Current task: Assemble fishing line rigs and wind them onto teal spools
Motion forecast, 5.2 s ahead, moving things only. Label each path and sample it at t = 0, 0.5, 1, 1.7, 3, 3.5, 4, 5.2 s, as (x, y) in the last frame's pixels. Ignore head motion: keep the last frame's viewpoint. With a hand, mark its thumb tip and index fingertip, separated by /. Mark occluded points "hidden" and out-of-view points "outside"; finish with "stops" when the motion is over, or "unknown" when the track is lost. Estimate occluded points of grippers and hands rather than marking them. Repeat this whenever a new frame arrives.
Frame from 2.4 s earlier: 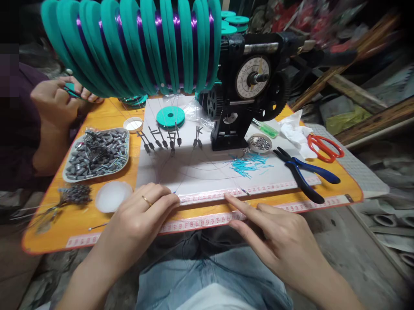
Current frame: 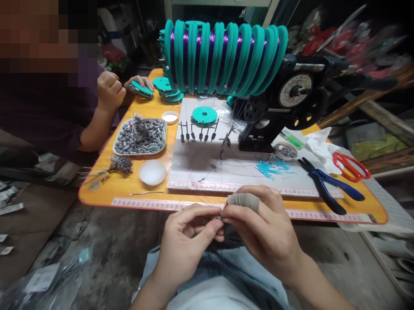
purple fishing line rig with blue sleeve and swivel: (220, 218) (223, 217) (222, 218) (226, 220) (223, 233) (249, 242) (230, 229) (240, 240)
left hand: (221, 220)/(222, 211) (223, 221)/(221, 224) (229, 222)/(220, 230) (231, 225)/(225, 232) (223, 237)/(219, 235) (252, 246)/(239, 258) (223, 232)/(222, 242) (238, 239)/(237, 249)
right hand: (231, 212)/(224, 214) (258, 209)/(258, 189) (270, 215)/(271, 209) (268, 218)/(268, 212) (264, 277)/(248, 259) (275, 248)/(270, 238) (244, 221)/(228, 224) (255, 253)/(245, 254)

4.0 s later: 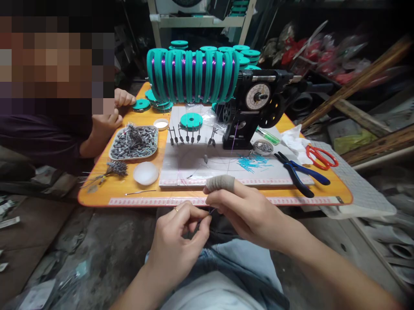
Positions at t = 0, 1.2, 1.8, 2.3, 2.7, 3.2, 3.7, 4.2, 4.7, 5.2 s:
purple fishing line rig with blue sleeve and swivel: (211, 213) (219, 221) (224, 214) (229, 225) (241, 229) (226, 223) (229, 228) (229, 226) (232, 230) (230, 227)
left hand: (206, 217)/(206, 226) (218, 220)/(218, 229) (219, 223)/(225, 226) (230, 222)/(227, 231) (242, 228)/(237, 239) (220, 227)/(224, 230) (233, 227)/(220, 238) (232, 226)/(227, 235) (233, 232)/(226, 241) (231, 231)/(227, 239)
right hand: (221, 204)/(208, 207) (231, 230)/(221, 230) (217, 199)/(207, 201) (228, 234)/(225, 233) (263, 245)/(251, 238) (241, 213)/(224, 217) (239, 235)/(232, 245) (234, 236)/(236, 237) (237, 212)/(230, 199) (236, 232)/(235, 234)

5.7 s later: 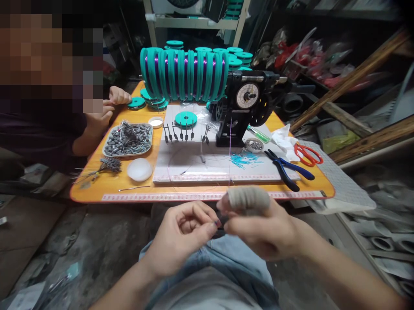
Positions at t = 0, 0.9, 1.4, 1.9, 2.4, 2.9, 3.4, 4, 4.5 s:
purple fishing line rig with blue sleeve and swivel: (219, 226) (221, 228) (217, 218) (219, 228) (219, 216) (216, 224) (218, 228) (220, 224) (214, 215)
left hand: (221, 224)/(211, 233) (221, 227)/(215, 237) (212, 229)/(221, 229) (217, 224)/(211, 236) (215, 228)/(221, 232) (218, 225)/(215, 233) (218, 223)/(211, 236) (213, 229)/(221, 234) (207, 222)/(214, 221)
right hand: (226, 221)/(222, 223) (229, 232)/(226, 237) (219, 201)/(214, 205) (220, 239)/(227, 234) (219, 202)/(213, 205) (220, 227)/(218, 229) unknown

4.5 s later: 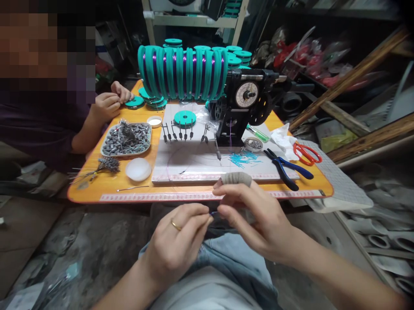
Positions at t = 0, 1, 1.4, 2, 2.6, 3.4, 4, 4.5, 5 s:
purple fishing line rig with blue sleeve and swivel: (213, 214) (214, 209) (212, 203) (213, 199) (212, 201) (211, 202) (210, 201) (210, 201) (207, 199)
left hand: (206, 222)/(213, 220) (197, 197)/(200, 202) (208, 194)/(206, 197) (211, 202)/(214, 202) (209, 201)/(212, 199) (208, 204)/(212, 201) (208, 203)/(212, 199) (205, 200)/(208, 199) (196, 218)/(206, 205)
right hand: (220, 209)/(213, 198) (222, 209)/(219, 207) (220, 206)/(218, 203) (217, 205)/(216, 199) (218, 206)/(216, 202) (218, 206)/(215, 204) (218, 204)/(215, 201) (214, 206)/(211, 199) (216, 204)/(212, 199)

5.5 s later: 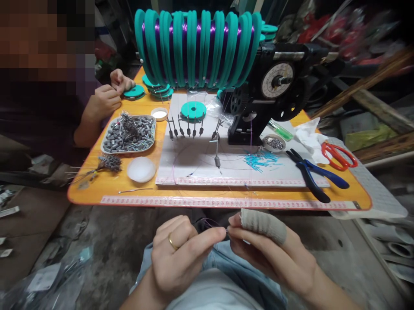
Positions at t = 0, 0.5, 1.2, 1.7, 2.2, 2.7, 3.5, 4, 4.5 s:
purple fishing line rig with blue sleeve and swivel: (226, 231) (221, 242) (166, 248) (199, 227) (213, 222) (213, 224) (174, 275) hidden hidden
left hand: (207, 235)/(222, 230) (213, 232)/(216, 239) (143, 210)/(145, 198) (180, 230)/(176, 221) (211, 228)/(216, 227) (210, 229)/(215, 229) outside unknown
right hand: (236, 238)/(229, 226) (233, 243)/(223, 243) (176, 257)/(163, 258) (205, 230)/(202, 229) (216, 225)/(217, 225) (215, 228)/(216, 226) (204, 226)/(199, 216) (289, 161)/(265, 187) (304, 175)/(323, 157)

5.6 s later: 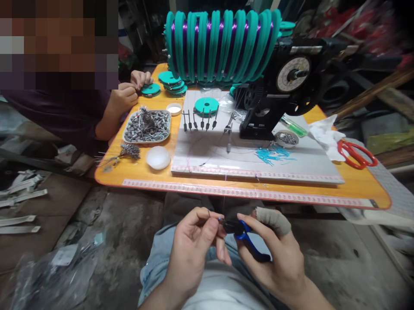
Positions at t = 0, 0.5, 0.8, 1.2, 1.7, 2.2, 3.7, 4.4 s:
blue and black pliers: (245, 236) (238, 243) (232, 237) (232, 240) (337, 182) (324, 157) (324, 157) hidden
purple fishing line rig with blue sleeve and swivel: (220, 220) (210, 224) (211, 229) (212, 225) (208, 225) (221, 223) (230, 184) hidden
left hand: (217, 216)/(222, 219) (180, 214)/(196, 246) (183, 229)/(198, 255) (183, 219)/(196, 247) (183, 234)/(199, 252) (203, 235)/(210, 251) (201, 160)/(207, 200) unknown
right hand: (244, 235)/(240, 216) (235, 271)/(228, 259) (228, 251)/(222, 242) (225, 252)/(228, 253) (310, 189)/(330, 168) (240, 219)/(213, 180) (262, 151)/(247, 170) (325, 135)/(308, 124)

